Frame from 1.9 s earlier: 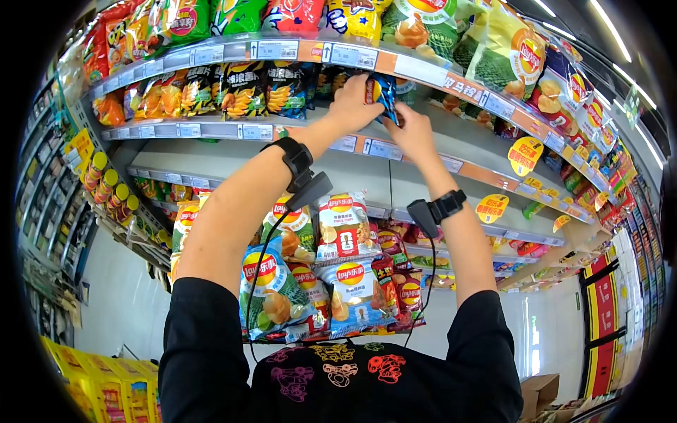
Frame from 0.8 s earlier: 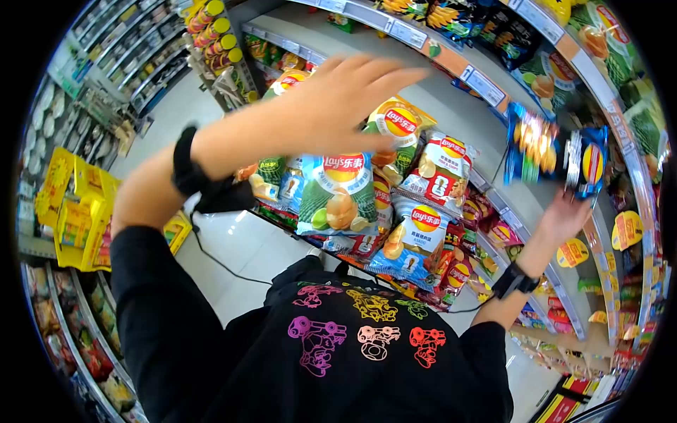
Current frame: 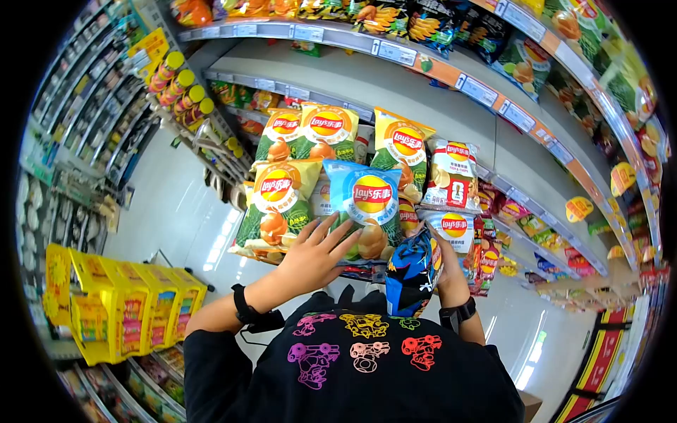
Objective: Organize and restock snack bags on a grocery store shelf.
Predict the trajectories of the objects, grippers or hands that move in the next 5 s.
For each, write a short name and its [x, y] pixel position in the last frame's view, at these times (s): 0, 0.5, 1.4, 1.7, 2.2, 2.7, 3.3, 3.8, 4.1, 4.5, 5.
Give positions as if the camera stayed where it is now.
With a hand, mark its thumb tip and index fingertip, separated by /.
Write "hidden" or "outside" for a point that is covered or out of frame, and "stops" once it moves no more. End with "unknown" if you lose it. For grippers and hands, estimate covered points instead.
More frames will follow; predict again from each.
blue and black wavy chip bag: [413, 273] [443, 241] [373, 118] [371, 127] [377, 134] stops
left hand: [340, 268]/[359, 233] [333, 267]/[350, 226] [357, 135]/[349, 118] [356, 143]/[352, 116] [293, 142]/[297, 111] [217, 193]/[227, 195] [212, 190]/[217, 182] [359, 212]/[358, 178] [224, 256]/[290, 204] [540, 161]/[499, 189] [436, 21]/[416, 18]
right hand: [429, 229]/[417, 219] [478, 219]/[462, 208] [374, 124]/[399, 96] [380, 135]/[397, 107] [418, 146]/[424, 116] [496, 281]/[491, 279] [490, 261]/[498, 248] [494, 259]/[504, 246] [538, 319]/[541, 296] [633, 318]/[617, 284] [479, 53]/[482, 45]

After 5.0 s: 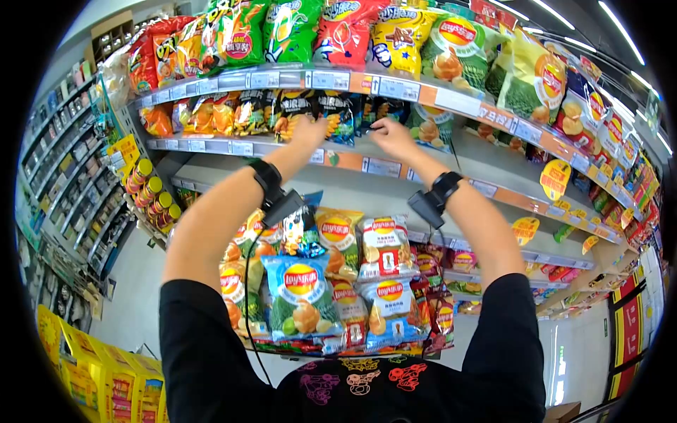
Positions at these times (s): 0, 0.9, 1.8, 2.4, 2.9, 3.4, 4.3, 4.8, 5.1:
blue and black wavy chip bag: [338, 116] [350, 120] [401, 121] [406, 157] [378, 269] [373, 298] [345, 289] [349, 297] [360, 297]
left hand: [326, 120]/[315, 121] [343, 134]/[335, 117] [388, 145]/[380, 116] [385, 188]/[387, 151] [355, 324]/[373, 287] [361, 343]/[387, 311] [350, 340]/[352, 304] [325, 312]/[317, 276] [330, 306]/[324, 262]
right hand: [368, 135]/[374, 125] [357, 130]/[369, 127] [407, 110]/[407, 122] [422, 152]/[413, 160] [394, 278]/[390, 282] [385, 319]/[390, 314] [351, 302]/[352, 277] [349, 303]/[351, 277] [371, 295]/[376, 264]

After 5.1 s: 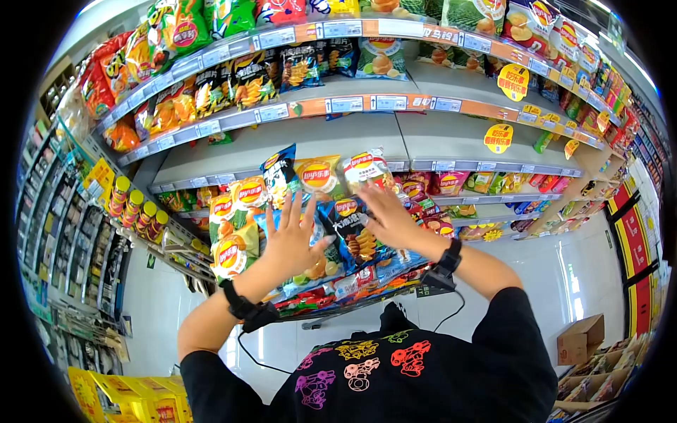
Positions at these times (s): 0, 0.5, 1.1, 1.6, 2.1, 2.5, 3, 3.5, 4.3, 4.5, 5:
light blue lime chip bag: [381, 59] [381, 59] [383, 64] [389, 55] [356, 120] [330, 164] [341, 163] [333, 171] stops
left hand: [328, 240]/[311, 198] [382, 67]/[373, 80] [374, 81]/[353, 68] [370, 64]/[352, 59] [336, 158]/[320, 141] [319, 195]/[302, 183] [338, 162]/[325, 136] [341, 173]/[328, 152] [249, 108]/[233, 102] [248, 110]/[234, 101] [254, 98]/[239, 83]
right hand: [365, 220]/[361, 188] [422, 85]/[426, 75] [396, 75]/[402, 65] [409, 49]/[405, 61] [385, 132]/[378, 130] [353, 178]/[353, 171] [350, 149]/[347, 132] [340, 170]/[334, 148] [265, 93]/[277, 77] [260, 96]/[278, 85] [265, 74]/[276, 65]

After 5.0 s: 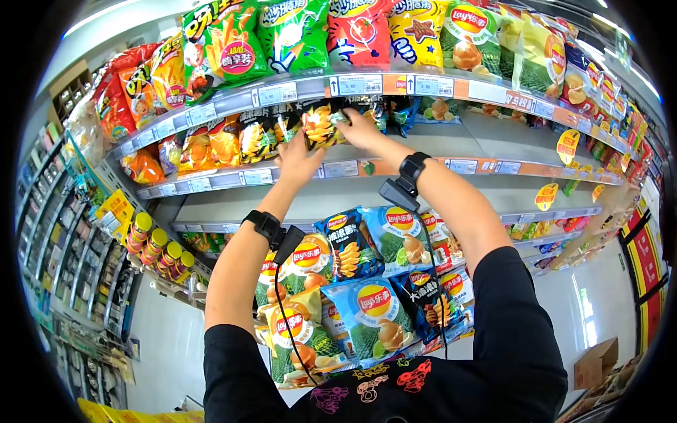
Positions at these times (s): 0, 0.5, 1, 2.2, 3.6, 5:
black and yellow wavy chip bag: [322, 124] [347, 180] [322, 264] [317, 258] [330, 261] [330, 261]
black and yellow wavy chip bag: [257, 137] [257, 137] [257, 137] [257, 137] [257, 135] [301, 212]
left hand: [324, 153]/[302, 130] [354, 237]/[329, 187] [340, 312]/[312, 275] [302, 287]/[299, 262] [243, 167]/[243, 144] [231, 226]/[225, 184]
right hand: [334, 124]/[343, 112] [381, 187]/[378, 168] [357, 287]/[349, 253] [313, 299]/[312, 272] [258, 158]/[279, 147] [301, 244]/[350, 235]

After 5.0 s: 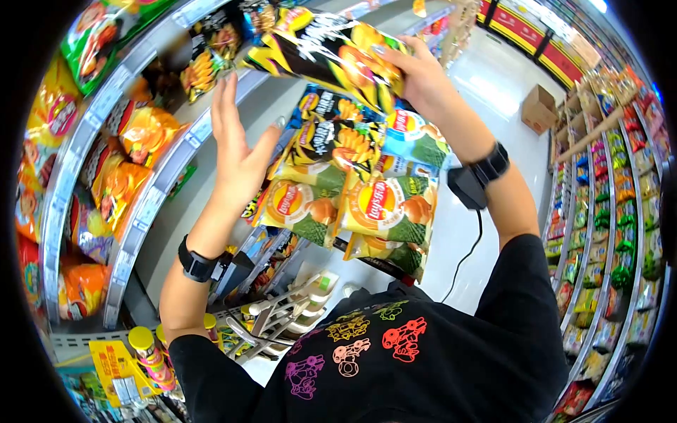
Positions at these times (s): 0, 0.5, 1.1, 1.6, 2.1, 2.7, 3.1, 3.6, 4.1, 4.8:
black and yellow wavy chip bag: [336, 146] [336, 146] [319, 144] [327, 131] [340, 125] [329, 141] [310, 136] stops
black and yellow wavy chip bag: [330, 57] [445, 171] [415, 166] [409, 160] [406, 163] [401, 158] [404, 160] [408, 162] stops
left hand: [271, 127]/[237, 75] [417, 204]/[424, 152] [362, 161]/[354, 125] [377, 150]/[365, 115] [408, 172]/[411, 135] [323, 132]/[311, 103] [195, 153]/[167, 138] [190, 125]/[170, 107] [207, 84]/[171, 74] [224, 107]/[186, 66]
right hand: [383, 52]/[390, 40] [478, 174]/[479, 153] [449, 170]/[457, 148] [443, 164]/[451, 138] [423, 183]/[429, 142] [420, 189]/[418, 147] [297, 209]/[253, 165] [197, 99]/[208, 82] [206, 78]/[221, 50] [227, 29]/[237, 30]

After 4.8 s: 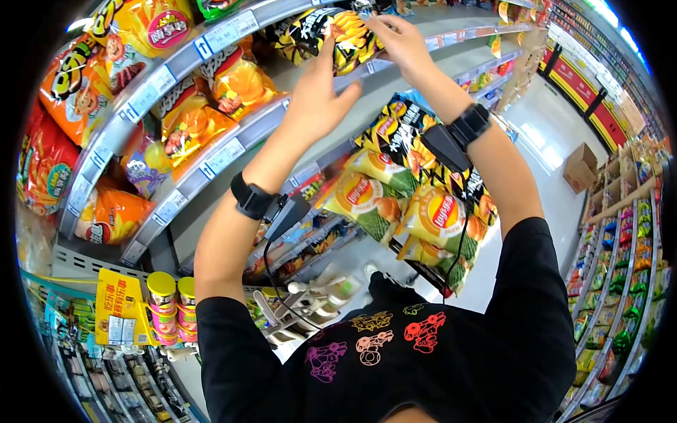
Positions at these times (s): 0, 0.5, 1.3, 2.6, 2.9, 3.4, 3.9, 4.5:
black and yellow wavy chip bag: [330, 38] [503, 117] [564, 221] [491, 117] [485, 121] [498, 116] stops
left hand: [358, 85]/[330, 36] [497, 211]/[533, 184] [583, 231]/[565, 201] [514, 110]/[506, 98] [514, 117]/[506, 100] [528, 102]/[518, 89] [482, 19]/[469, 14] [387, 37]/[358, 36]
right hand: [367, 22]/[367, 25] [553, 141]/[542, 127] [577, 248]/[577, 231] [520, 113]/[513, 95] [518, 122]/[508, 104] [522, 99]/[512, 84] [497, 15]/[486, 11] [391, 32]/[373, 13]

